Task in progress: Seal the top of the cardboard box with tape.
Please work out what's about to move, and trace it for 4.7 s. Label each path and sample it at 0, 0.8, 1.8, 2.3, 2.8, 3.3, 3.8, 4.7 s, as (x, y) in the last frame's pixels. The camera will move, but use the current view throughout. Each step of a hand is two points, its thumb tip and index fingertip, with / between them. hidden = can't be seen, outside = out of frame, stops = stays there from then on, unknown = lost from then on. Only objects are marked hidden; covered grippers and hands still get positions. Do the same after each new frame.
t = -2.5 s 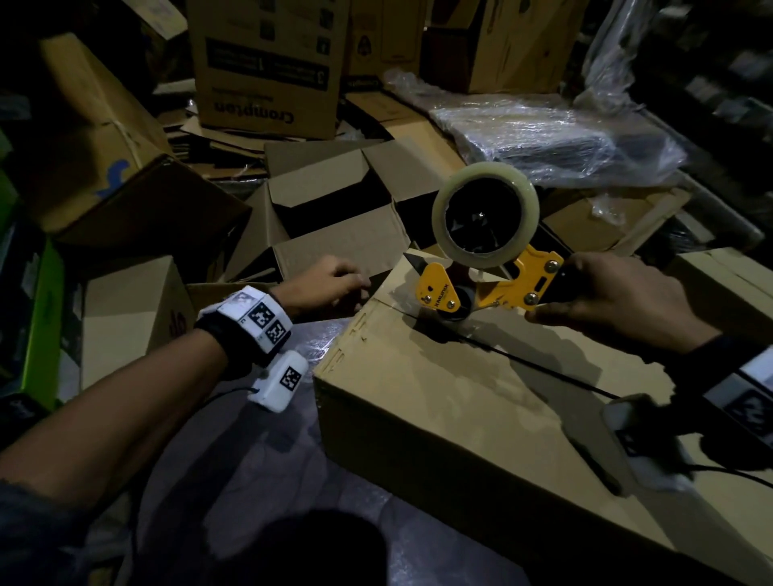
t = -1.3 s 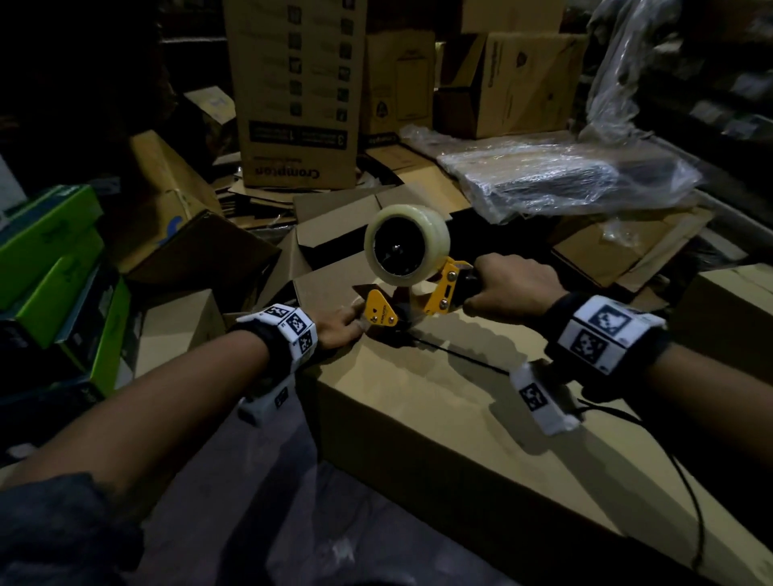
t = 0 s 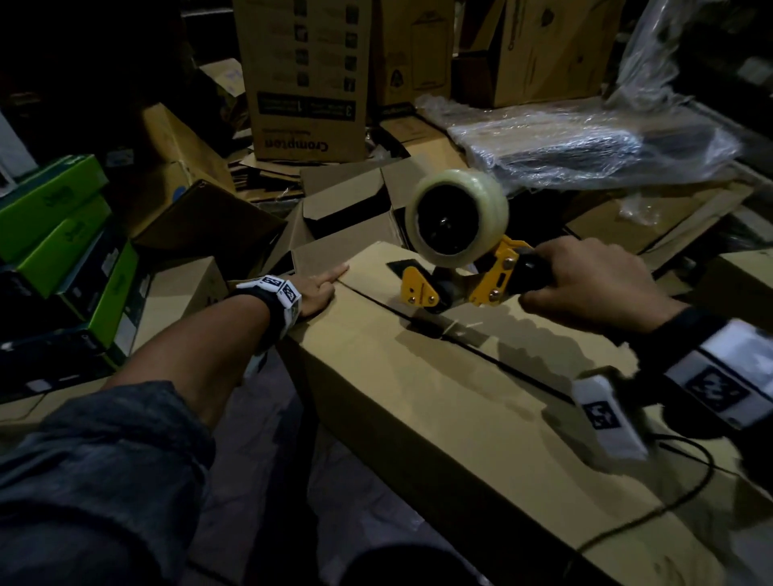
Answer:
yellow tape dispenser with clear tape roll: (465, 259) (565, 304) (556, 324) (550, 323) (551, 307) (536, 310) (553, 323) (540, 313)
long plain cardboard box: (483, 405) (496, 410) (479, 405) (467, 396) (457, 378) (470, 381) (480, 380) (491, 398)
left hand: (332, 281)/(343, 260) (351, 281)/(358, 257) (487, 395)/(460, 333) (584, 557)/(554, 441) (556, 576)/(536, 497) (581, 576)/(483, 447) (589, 537)/(494, 443) (427, 321)/(434, 283)
right hand: (516, 291)/(515, 265) (632, 356)/(640, 324) (624, 368)/(637, 347) (623, 360)/(639, 342) (606, 361)/(625, 364) (596, 352)/(600, 366) (599, 384)/(568, 364) (605, 362)/(611, 362)

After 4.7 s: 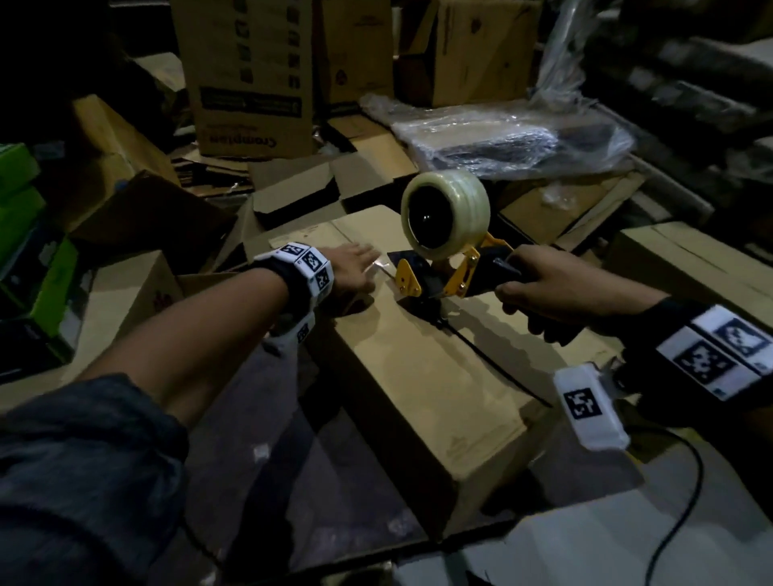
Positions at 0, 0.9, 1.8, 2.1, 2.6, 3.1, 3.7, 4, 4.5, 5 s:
yellow tape dispenser with clear tape roll: (449, 254) (468, 272) (597, 353) (597, 360) (614, 361) (612, 348) (587, 357) (656, 383) (727, 411) (688, 418)
long plain cardboard box: (435, 356) (440, 360) (430, 359) (442, 366) (490, 388) (472, 369) (445, 362) (452, 353) (449, 340) (453, 342)
left hand: (370, 282)/(375, 251) (385, 295)/(401, 272) (387, 294)/(399, 269) (441, 333)/(451, 298) (566, 474)/(518, 360) (537, 440)/(496, 341) (518, 414)/(497, 346) (514, 404)/(485, 334) (500, 382)/(474, 316) (501, 385)/(495, 331)
right hand: (497, 286)/(502, 286) (511, 309)/(512, 299) (686, 429)/(661, 401) (680, 427)/(665, 403) (683, 422)/(678, 406) (674, 407)/(670, 393) (645, 415)/(646, 400) (723, 463)/(719, 439) outside/(770, 467) (755, 522)/(734, 473)

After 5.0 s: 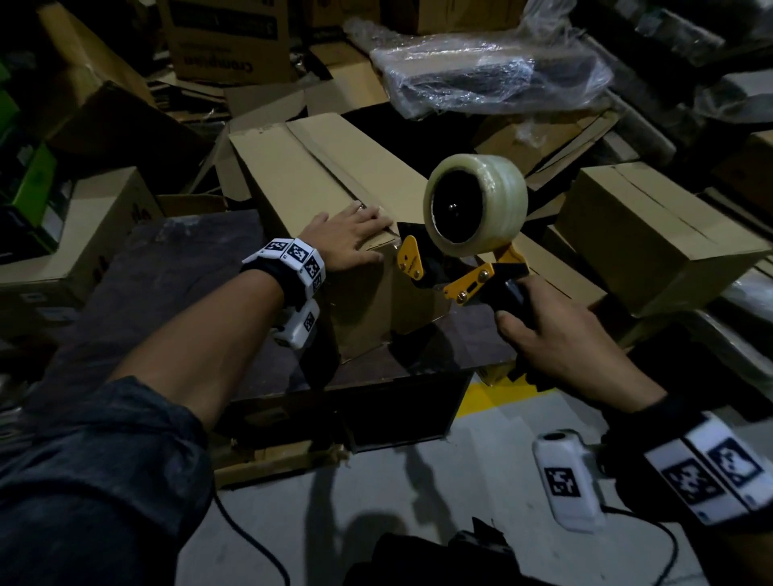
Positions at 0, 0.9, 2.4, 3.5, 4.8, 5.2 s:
yellow tape dispenser with clear tape roll: (471, 248) (490, 233) (473, 277) (467, 286) (467, 340) (491, 344)
left hand: (384, 255)/(389, 216) (374, 248)/(374, 207) (380, 255)/(396, 214) (380, 256)/(392, 211) (392, 231)/(390, 210) (398, 239)/(385, 223)
right hand: (495, 310)/(502, 289) (526, 298)/(530, 274) (494, 342)/(506, 317) (498, 346)/(505, 323) (478, 402)/(484, 395) (470, 388)/(476, 389)

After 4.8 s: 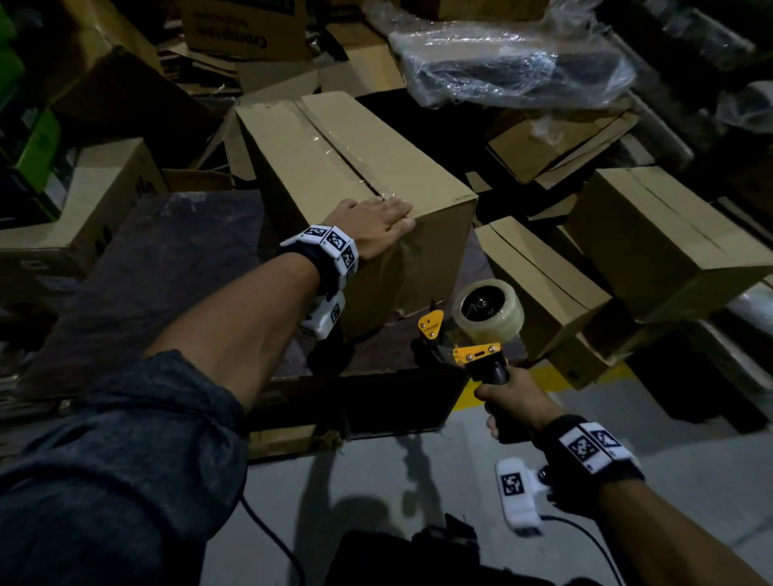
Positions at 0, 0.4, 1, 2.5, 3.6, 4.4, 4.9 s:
yellow tape dispenser with clear tape roll: (475, 336) (498, 341) (486, 323) (488, 333) stops
long plain cardboard box: (360, 199) (360, 199) (360, 199) (334, 187) (280, 202) (230, 189) (221, 184)
left hand: (409, 220)/(407, 199) (413, 228)/(401, 212) (401, 257)/(404, 207) (363, 227)/(369, 209) (255, 220)/(240, 208) (123, 201)/(131, 194) (86, 202)/(88, 184)
right hand: (484, 398)/(490, 392) (476, 384)/(482, 385) (452, 335)/(462, 357) (393, 198)/(411, 227) (338, 169)/(372, 187) (188, 184)/(234, 166) (152, 190)/(194, 167)

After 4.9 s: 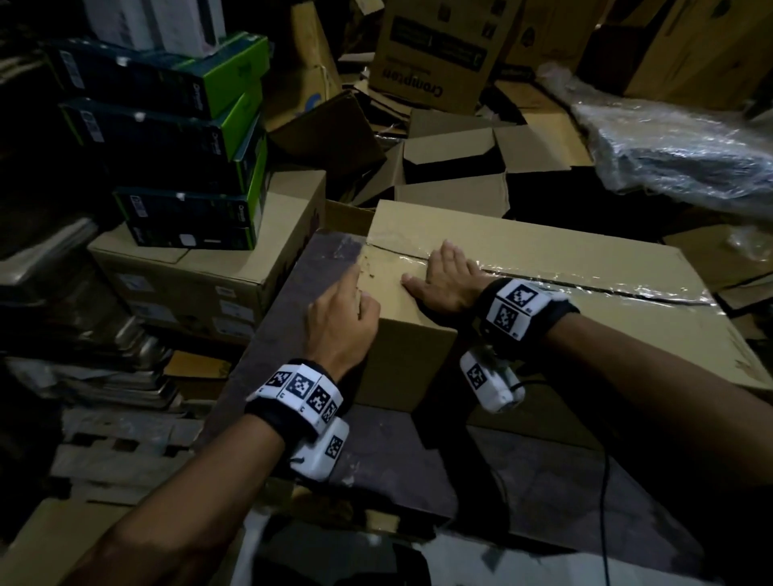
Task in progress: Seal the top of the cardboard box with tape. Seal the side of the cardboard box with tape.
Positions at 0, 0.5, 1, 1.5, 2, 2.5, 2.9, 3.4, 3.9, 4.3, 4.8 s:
yellow tape dispenser with clear tape roll: (743, 538) (743, 538) (743, 538) (743, 538) (743, 538) (743, 538) (743, 538) (743, 538) (743, 538) (739, 511) (736, 518)
long plain cardboard box: (531, 312) (536, 313) (536, 313) (536, 313) (536, 313) (538, 325) (546, 334) (552, 313) (584, 315) (592, 326) (572, 323)
left hand: (365, 291)/(358, 262) (354, 271)/(362, 270) (377, 257)/(371, 241) (372, 238)/(373, 260) (384, 243)/(380, 267) (380, 249)/(374, 270) (409, 279)/(393, 261) (439, 299)/(406, 274) (520, 320)/(475, 297) (607, 365)/(583, 315) (669, 482)/(649, 448)
right hand: (407, 275)/(440, 250) (398, 260)/(402, 268) (392, 244)/(388, 231) (390, 250)/(384, 252) (449, 260)/(440, 261) (432, 293)/(449, 284) (487, 372)/(510, 317) (522, 331)/(521, 290) (690, 435)/(689, 425) outside (718, 535)/(703, 554)

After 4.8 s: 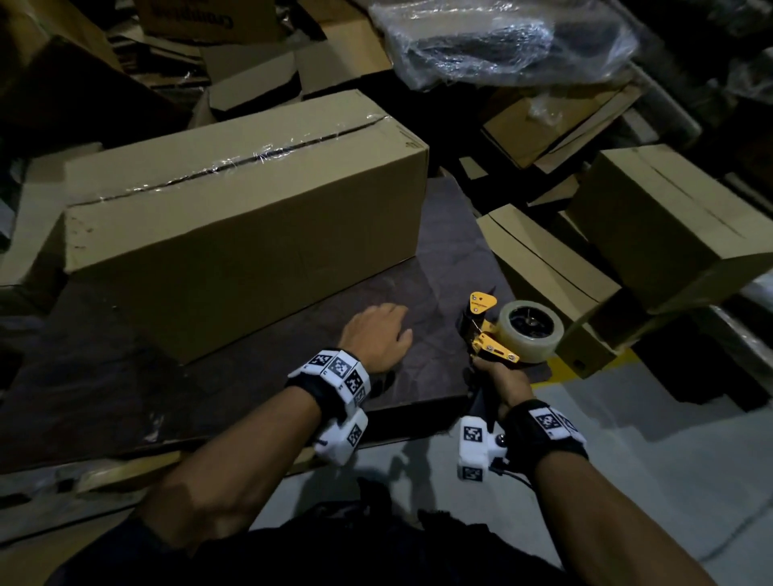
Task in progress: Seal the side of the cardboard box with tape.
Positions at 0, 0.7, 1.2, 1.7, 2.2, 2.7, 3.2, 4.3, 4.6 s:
yellow tape dispenser with clear tape roll: (507, 338) (451, 287) (417, 283) (412, 280) (413, 251) (402, 247) (393, 248) (356, 241) (356, 252)
left hand: (409, 328)/(403, 307) (389, 272)/(386, 241) (367, 267)/(366, 239) (345, 277)/(347, 274) (320, 258)/(327, 272) (301, 290)/(297, 289) (203, 325)/(199, 313) (144, 400)/(148, 400) (121, 390)/(126, 388)
right hand: (471, 355)/(476, 374) (424, 331)/(431, 343) (401, 343)/(406, 347) (398, 339)/(403, 343) (390, 325)/(397, 327) (384, 312)/(394, 313) (381, 308)/(391, 314) (361, 303)/(377, 307) (363, 311)/(375, 311)

